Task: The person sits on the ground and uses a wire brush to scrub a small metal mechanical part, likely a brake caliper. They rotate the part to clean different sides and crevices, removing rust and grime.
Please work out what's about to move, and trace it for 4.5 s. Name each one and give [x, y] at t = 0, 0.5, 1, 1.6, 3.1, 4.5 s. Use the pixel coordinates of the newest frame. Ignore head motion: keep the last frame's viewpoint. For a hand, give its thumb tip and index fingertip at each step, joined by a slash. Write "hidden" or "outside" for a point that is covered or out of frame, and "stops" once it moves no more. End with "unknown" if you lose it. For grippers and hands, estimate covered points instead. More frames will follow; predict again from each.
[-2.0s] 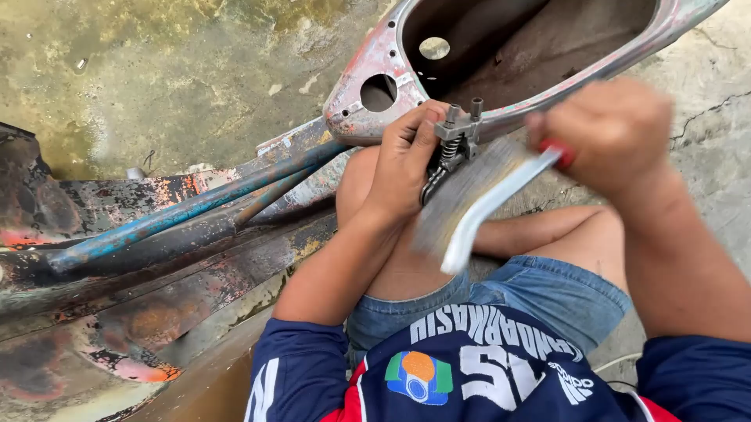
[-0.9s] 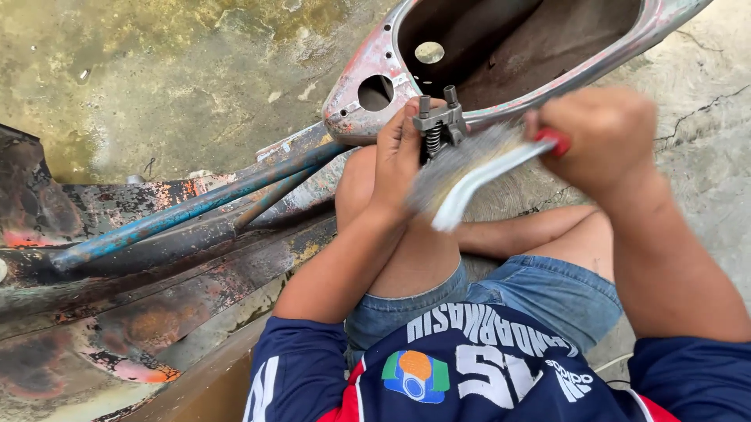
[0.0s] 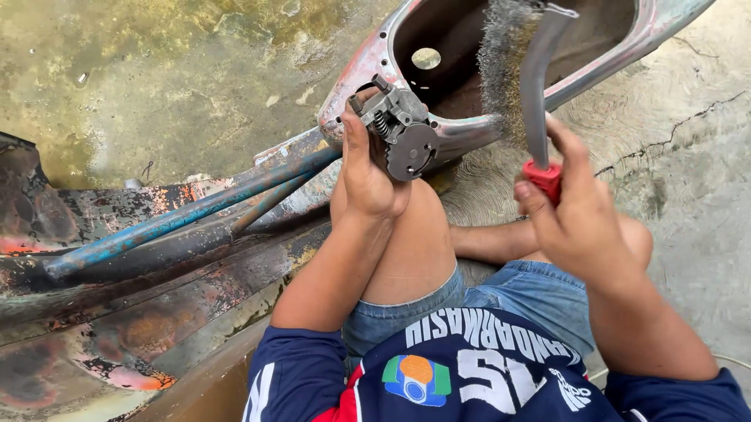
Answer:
wire brush with red handle: [528, 105] [466, 114] [481, 99] [492, 100] [487, 121] [498, 146]
metal brake caliper: [400, 131] [413, 138] [436, 145] [453, 157] [437, 145] [432, 148]
left hand: [347, 119]/[378, 93] [381, 122]/[393, 100] [391, 122]/[411, 107] [436, 127]/[448, 113] [412, 122]/[427, 105] [416, 144]/[428, 110]
right hand: [524, 187]/[546, 120] [470, 202]/[492, 142] [486, 189]/[503, 124] [497, 194]/[517, 132] [493, 204]/[504, 154] [496, 209]/[495, 196]

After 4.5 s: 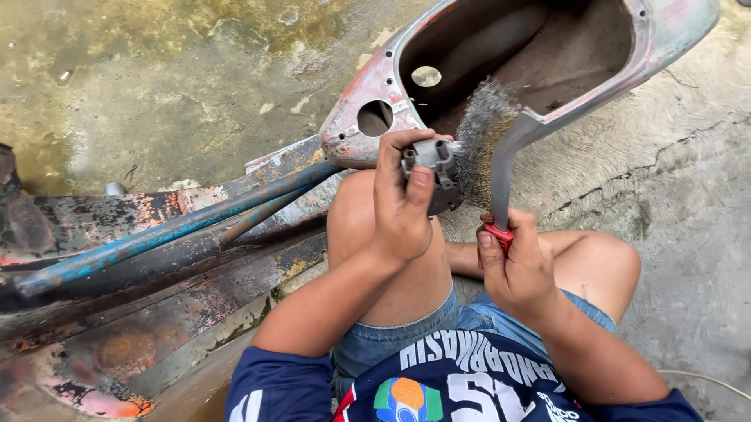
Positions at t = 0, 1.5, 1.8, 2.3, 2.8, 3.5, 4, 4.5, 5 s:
wire brush with red handle: [498, 170] [514, 186] [527, 170] [499, 159] [599, 118] [502, 210] [506, 221] [540, 222] [501, 209]
metal brake caliper: [437, 173] [446, 180] [454, 183] [460, 197] [463, 189] [442, 175] [457, 175] [436, 170] [451, 173]
left hand: [422, 170]/[432, 135] [426, 165]/[446, 136] [442, 173]/[453, 141] [439, 176]/[453, 152] [440, 167]/[457, 149] [418, 159]/[438, 132] [456, 166]/[455, 143] [408, 140]/[428, 132] [442, 156]/[449, 138]
right hand: [495, 233]/[494, 219] [482, 234]/[487, 231] [491, 232]/[503, 226] [490, 228]/[500, 229] [557, 180]/[555, 188] [508, 256]/[516, 228] [544, 276]/[538, 242] [563, 275]/[570, 242] [536, 266]/[533, 232]

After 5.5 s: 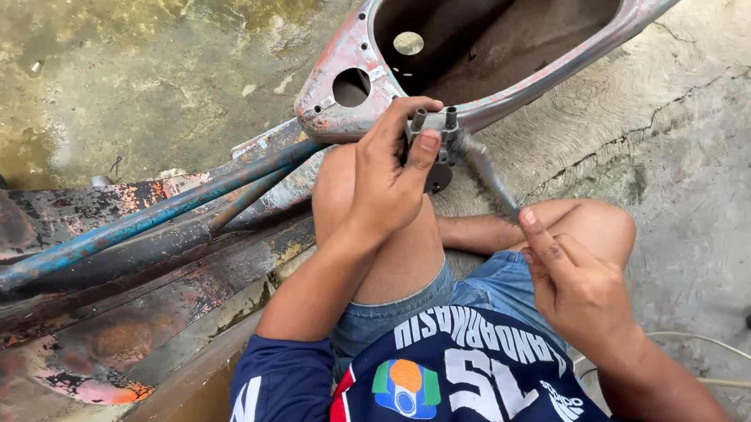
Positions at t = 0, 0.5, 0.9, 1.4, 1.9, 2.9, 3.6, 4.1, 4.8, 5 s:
wire brush with red handle: [498, 188] [505, 206] [507, 182] [491, 120] [491, 115] [540, 113] [512, 105] [494, 85] [590, 40] [578, 28]
metal brake caliper: [438, 145] [405, 146] [416, 153] [412, 148] [427, 143] [413, 140] [412, 142] [427, 125] [523, 58] [504, 55]
left hand: [433, 130]/[439, 111] [368, 142]/[406, 102] [382, 142]/[426, 107] [388, 120]/[428, 97] [414, 121]/[431, 91] [384, 130]/[407, 91] [386, 134]/[411, 97] [414, 119]/[427, 85] [518, 40]/outside [514, 47]/outside
right hand: [534, 252]/[529, 215] [531, 258]/[536, 225] [510, 237]/[533, 199] [480, 202]/[505, 150] [480, 186]/[506, 143] [487, 202]/[542, 150] [467, 204]/[517, 149] [479, 185]/[513, 130] [539, 157]/[601, 102] [527, 145]/[587, 89]

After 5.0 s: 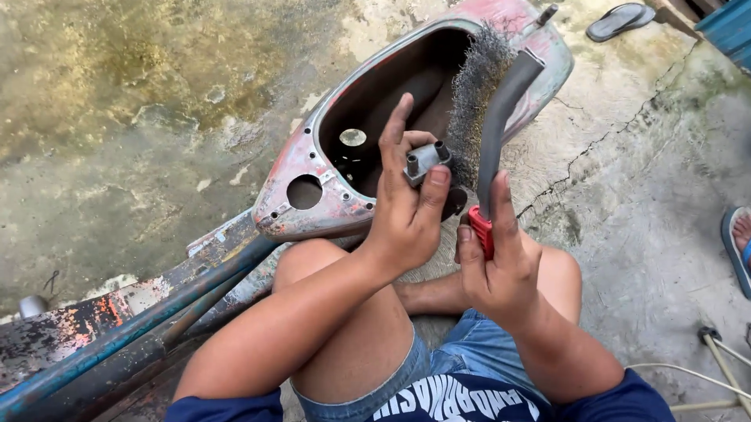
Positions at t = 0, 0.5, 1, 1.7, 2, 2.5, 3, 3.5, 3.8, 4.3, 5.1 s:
wire brush with red handle: [488, 138] [494, 147] [475, 168] [479, 155] [476, 151] [469, 147] [521, 193] [502, 201] [516, 199] [501, 211] [463, 221]
metal brake caliper: [434, 170] [443, 186] [421, 188] [441, 196] [434, 190] [436, 194] [380, 170] [390, 181] [397, 190] [399, 202] [381, 189]
left hand: [440, 167]/[405, 103] [453, 189]/[412, 117] [423, 182]/[371, 107] [428, 188]/[423, 161] [422, 186]/[419, 163] [425, 190]/[425, 166] [344, 154]/[358, 123] [357, 165]/[378, 134] [350, 163]/[388, 140] [350, 169]/[400, 152] [332, 153]/[383, 138]
right hand: [470, 230]/[506, 185] [480, 246]/[513, 204] [470, 261]/[496, 220] [474, 250]/[506, 207] [476, 245]/[493, 194] [472, 246]/[486, 197] [496, 262]/[537, 226] [474, 275]/[511, 237] [484, 277]/[526, 243] [471, 288]/[512, 252] [467, 294]/[492, 256]

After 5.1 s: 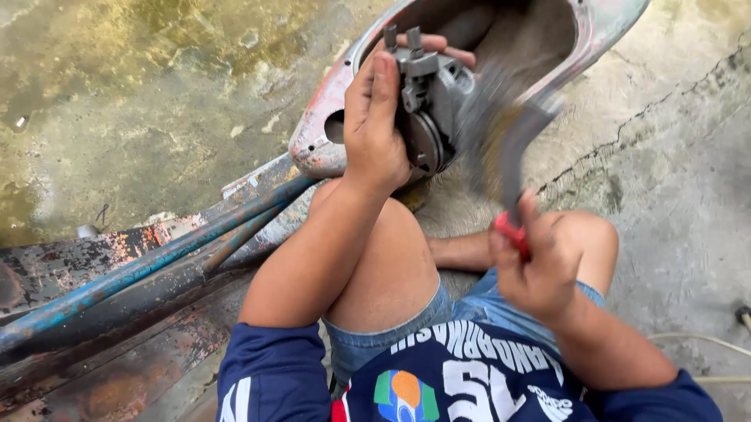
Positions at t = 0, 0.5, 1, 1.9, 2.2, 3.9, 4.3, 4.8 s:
wire brush with red handle: [507, 158] [505, 168] [498, 138] [475, 105] [440, 95] hidden [535, 115] [436, 104]
metal brake caliper: [432, 103] [435, 101] [421, 85] [421, 81] [377, 62] hidden [398, 116] [359, 103]
left hand: [385, 59]/[438, 46] [386, 64]/[434, 49] [379, 51]/[409, 30] [467, 83]/[436, 34] [426, 73]/[386, 31] unknown
right hand: [502, 235]/[535, 194] [498, 239]/[528, 206] [502, 221]/[526, 177] [476, 183]/[483, 156] [505, 239]/[521, 187] [522, 221]/[537, 151] [513, 179]/[514, 166] [450, 175]/[461, 124]

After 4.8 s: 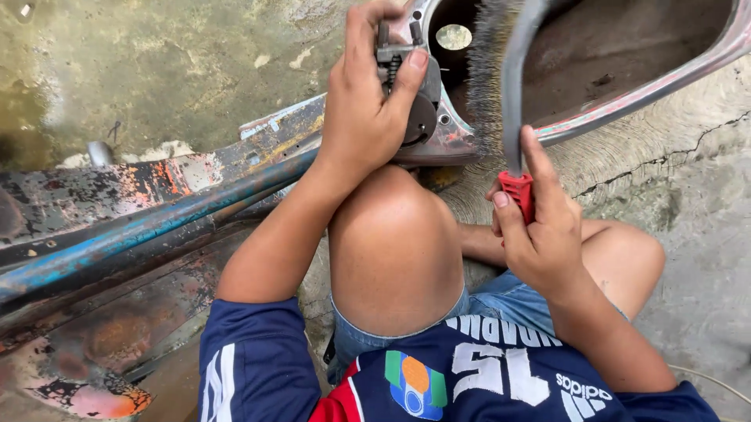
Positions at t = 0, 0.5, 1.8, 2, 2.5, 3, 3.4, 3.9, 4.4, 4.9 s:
wire brush with red handle: [508, 100] [476, 109] [425, 134] [431, 97] [439, 132] [428, 80] [427, 68] [432, 94] [415, 68] [430, 28]
metal brake caliper: [413, 88] [404, 87] [387, 114] [395, 109] [391, 116] [402, 119] [402, 124] [392, 116] [396, 116] [400, 119]
left hand: [417, 53]/[402, 14] [388, 51]/[392, 24] [402, 126]/[371, 92] [405, 126]/[371, 92] [408, 129]/[374, 95] [412, 133]/[378, 98] stops
right hand: [503, 192]/[534, 133] [481, 193]/[502, 137] [472, 220]/[450, 167] [475, 204]/[457, 144] [483, 228]/[467, 169] [473, 191]/[458, 121] [463, 169]/[453, 102] [463, 186]/[459, 126] [454, 169]/[448, 110] [467, 126]/[463, 49]

